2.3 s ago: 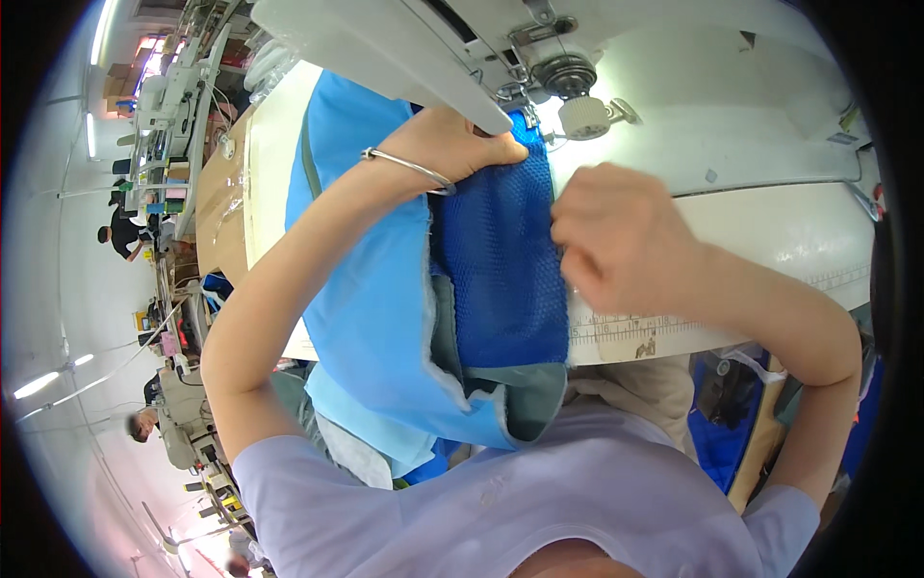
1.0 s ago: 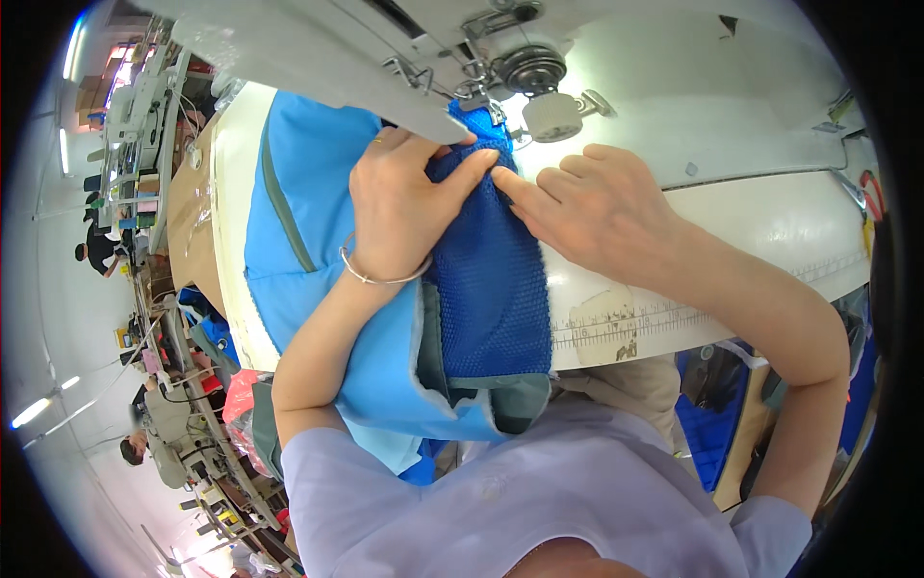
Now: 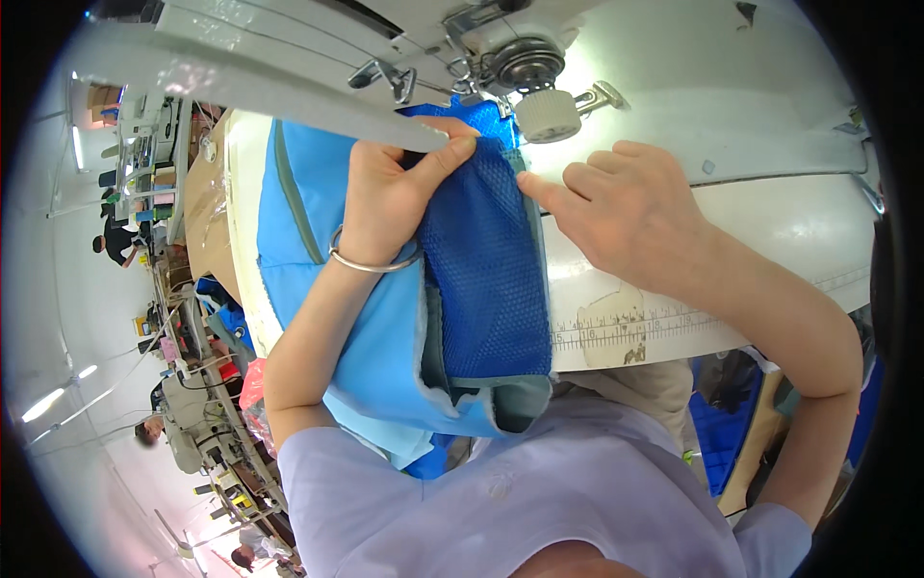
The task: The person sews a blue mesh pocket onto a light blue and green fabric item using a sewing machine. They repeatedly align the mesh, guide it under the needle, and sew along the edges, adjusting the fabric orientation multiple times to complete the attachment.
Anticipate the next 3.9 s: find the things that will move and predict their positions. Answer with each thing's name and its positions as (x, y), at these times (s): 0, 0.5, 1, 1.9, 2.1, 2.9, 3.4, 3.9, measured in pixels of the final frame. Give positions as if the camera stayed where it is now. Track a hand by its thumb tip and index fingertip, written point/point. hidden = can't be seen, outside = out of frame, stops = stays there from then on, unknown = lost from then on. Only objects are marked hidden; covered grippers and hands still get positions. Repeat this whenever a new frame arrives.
light blue and green fabric bag with blue mesh pocket: (419, 282) (413, 288) (409, 293) (398, 258) (409, 265) (424, 261) (428, 265) (421, 273)
left hand: (466, 144)/(468, 136) (488, 142)/(489, 129) (472, 182)/(505, 147) (485, 158)/(511, 128) (489, 150)/(513, 122) (485, 132)/(505, 118) (488, 132)/(506, 119) (489, 137)/(509, 126)
right hand: (567, 212)/(548, 186) (563, 218)/(548, 194) (570, 215)/(545, 186) (563, 179)/(551, 157) (564, 170)/(552, 151) (613, 49)/(606, 27) (613, 38)/(604, 23) (601, 60)/(601, 48)

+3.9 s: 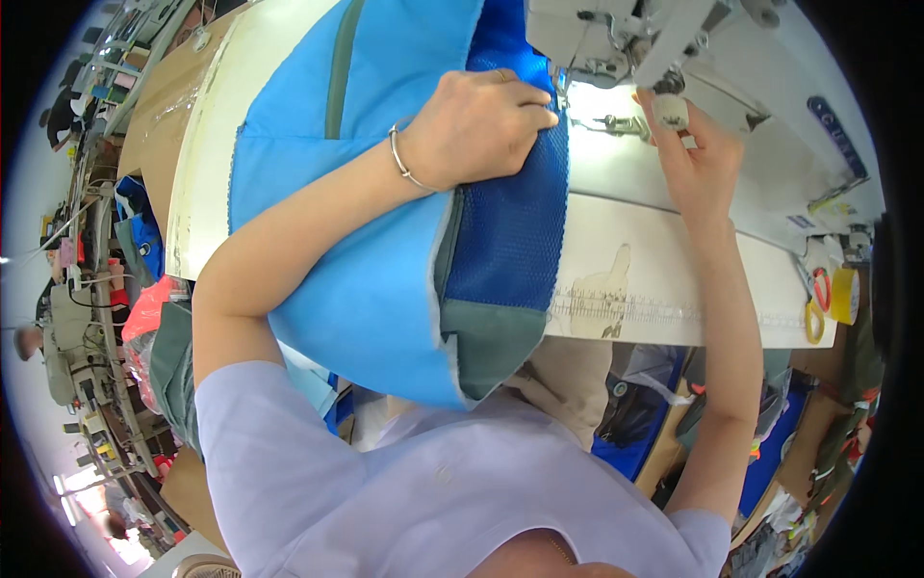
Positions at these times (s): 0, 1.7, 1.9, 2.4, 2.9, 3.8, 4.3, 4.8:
light blue and green fabric bag with blue mesh pocket: (404, 217) (402, 205) (395, 208) (393, 214) (400, 183) (402, 211) (335, 213) (380, 237)
left hand: (524, 119)/(546, 118) (475, 220)/(520, 218) (473, 228)/(534, 226) (501, 267)/(543, 238) (512, 222)/(545, 210) (268, 178)/(272, 186) (139, 187)/(179, 162) (483, 234)/(525, 211)
right hand: (645, 104)/(645, 96) (447, 388)/(480, 408) (443, 397)/(481, 412) (455, 401)/(465, 406) (471, 376)/(480, 394) (480, 401)/(480, 349) (448, 408)/(437, 395) (473, 398)/(459, 383)

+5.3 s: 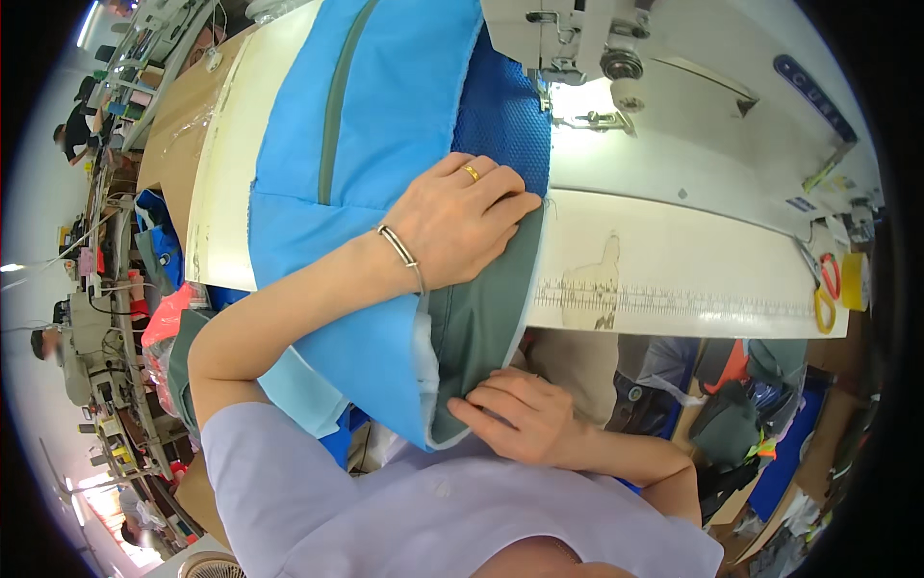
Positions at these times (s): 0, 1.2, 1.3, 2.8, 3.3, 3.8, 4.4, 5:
light blue and green fabric bag with blue mesh pocket: (401, 210) (408, 195) (407, 198) (388, 237) (383, 245) (410, 271) (421, 268) (426, 256)
left hand: (500, 223)/(534, 199) (504, 128)/(536, 117) (504, 128)/(535, 118) (273, 175)/(307, 179) (272, 157)/(292, 150) (458, 134)/(518, 143) (484, 218)/(495, 225) (501, 155)/(533, 175)
right hand: (475, 414)/(460, 401) (500, 345)/(488, 316) unknown

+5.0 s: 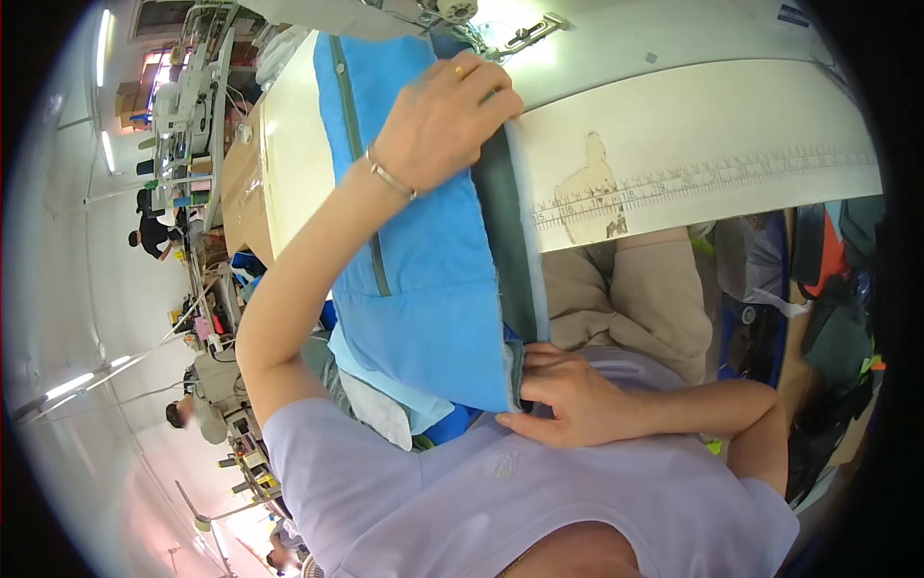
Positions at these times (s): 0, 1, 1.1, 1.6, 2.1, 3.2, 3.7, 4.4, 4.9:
light blue and green fabric bag with blue mesh pocket: (430, 224) (430, 243) (432, 244) (431, 229) (436, 248) (428, 240) (429, 231) (429, 230) (420, 215)
left hand: (472, 113)/(506, 116) (494, 172)/(507, 180) (508, 173)/(523, 180) (486, 173)/(512, 139) (491, 149)/(521, 125) (507, 176)/(522, 177) (499, 184)/(518, 176) (495, 181)/(515, 172) (491, 134)/(512, 125)
right hand: (501, 421)/(513, 406) (504, 425)/(517, 411) (507, 419)/(518, 406) (512, 411)/(526, 398) (520, 413)/(524, 402) (580, 230)/(544, 202) (567, 240)/(544, 206) (577, 234)/(547, 198) (548, 224)/(529, 196)

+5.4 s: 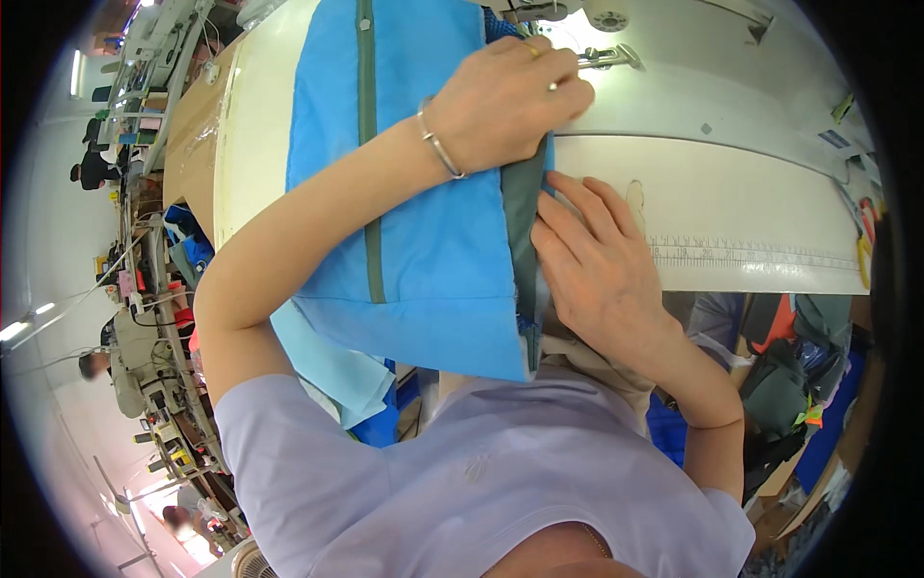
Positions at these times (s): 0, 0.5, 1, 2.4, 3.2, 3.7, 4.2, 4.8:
light blue and green fabric bag with blue mesh pocket: (416, 210) (419, 201) (421, 208) (414, 232) (414, 258) (410, 241) (421, 237) (422, 267)
left hand: (546, 99)/(551, 108) (483, 169)/(523, 143) (501, 174)/(549, 152) (250, 259)/(259, 243) (303, 243)/(333, 228) (241, 213)/(246, 187) (453, 46)/(416, 24) (533, 110)/(539, 109)
right hand: (552, 254)/(540, 223) (557, 272)/(545, 235) (563, 274)/(550, 239) (511, 362)/(528, 321) (475, 454)/(478, 434) (480, 443)/(476, 421) (474, 446)/(496, 430) (502, 470)/(502, 459)

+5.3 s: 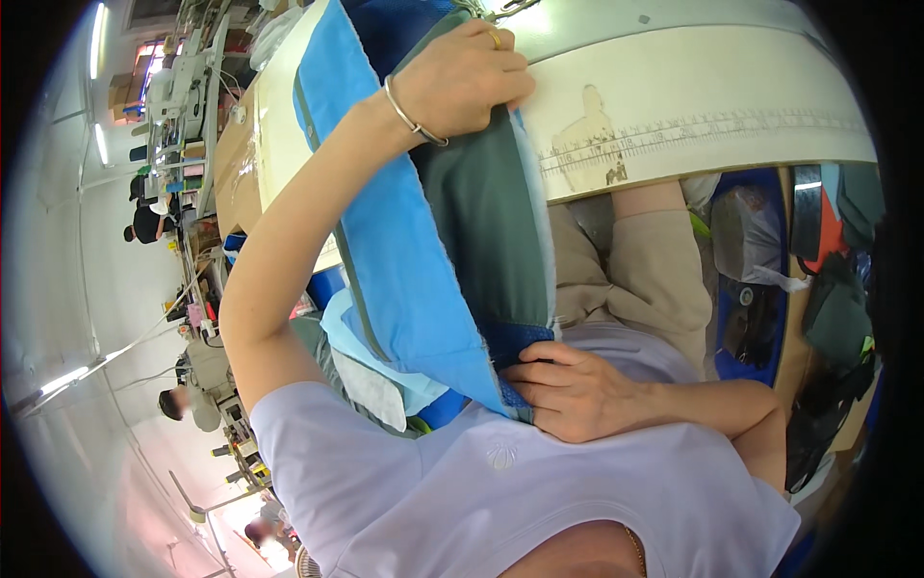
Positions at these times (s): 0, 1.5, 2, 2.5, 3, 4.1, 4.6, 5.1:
light blue and green fabric bag with blue mesh pocket: (430, 217) (440, 199) (428, 168) (425, 161) (424, 167) (417, 183) (415, 166) (409, 146)
left hand: (485, 91)/(503, 99) (497, 113)/(515, 85) (492, 82)/(502, 61) (464, 124)/(468, 84) (494, 121)/(513, 75) (497, 171)/(518, 123) (494, 170)/(527, 127) (476, 96)/(501, 64)
right hand: (540, 418)/(537, 403) (563, 393)/(567, 378) (541, 337)/(559, 313) (544, 337)/(551, 310) (542, 336)/(577, 320) (547, 335)/(530, 324) (550, 347)/(531, 325) (531, 284)/(518, 245)

